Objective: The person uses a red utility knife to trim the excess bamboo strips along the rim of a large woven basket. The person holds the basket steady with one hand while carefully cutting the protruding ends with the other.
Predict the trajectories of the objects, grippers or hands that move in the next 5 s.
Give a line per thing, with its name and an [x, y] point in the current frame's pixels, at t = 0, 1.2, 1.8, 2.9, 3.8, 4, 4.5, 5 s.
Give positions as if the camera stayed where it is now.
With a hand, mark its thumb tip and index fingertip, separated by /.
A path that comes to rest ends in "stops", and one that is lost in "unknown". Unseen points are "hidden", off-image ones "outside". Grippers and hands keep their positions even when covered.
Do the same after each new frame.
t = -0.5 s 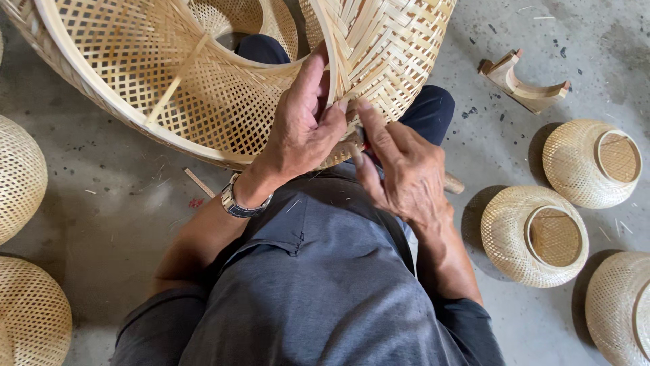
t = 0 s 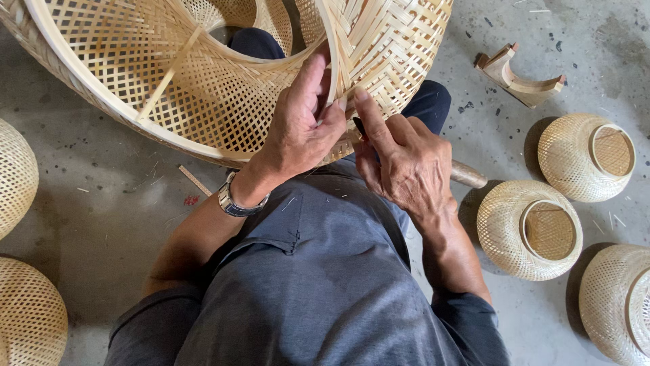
red knife with long wooden handle: [404, 150] [412, 145] [416, 143] [418, 150] [404, 148] [404, 149] [402, 142] [398, 147]
left hand: [340, 100]/[338, 43] [342, 104]/[343, 48] [340, 106]/[335, 56] [345, 100]/[341, 49] [348, 98]/[345, 56] [349, 96]/[350, 51] [343, 102]/[347, 58] [343, 102]/[350, 58]
right hand: [362, 141]/[363, 89] [368, 128]/[392, 90] [362, 126]/[383, 84] [366, 131]/[381, 91] [364, 129]/[375, 88] [364, 132]/[373, 90] [362, 130]/[368, 93] [367, 134]/[367, 88]

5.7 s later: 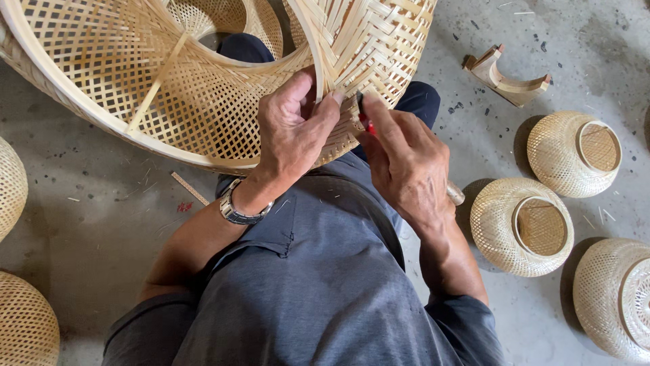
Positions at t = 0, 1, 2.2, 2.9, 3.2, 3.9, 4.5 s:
red knife with long wooden handle: [396, 147] [423, 119] [399, 103] [392, 126] [399, 148] [385, 153] [380, 150]
left hand: [337, 94]/[338, 88] [341, 96]/[335, 106] [346, 95]/[349, 89] [337, 94]/[346, 75] [334, 91]/[338, 77] [336, 98]/[341, 77] [331, 102]/[334, 78]
right hand: [362, 135]/[370, 97] [366, 109]/[371, 77] [352, 106]/[362, 81] [357, 113]/[351, 82] [375, 117]/[392, 88] [347, 135]/[362, 95] [349, 139]/[346, 98]

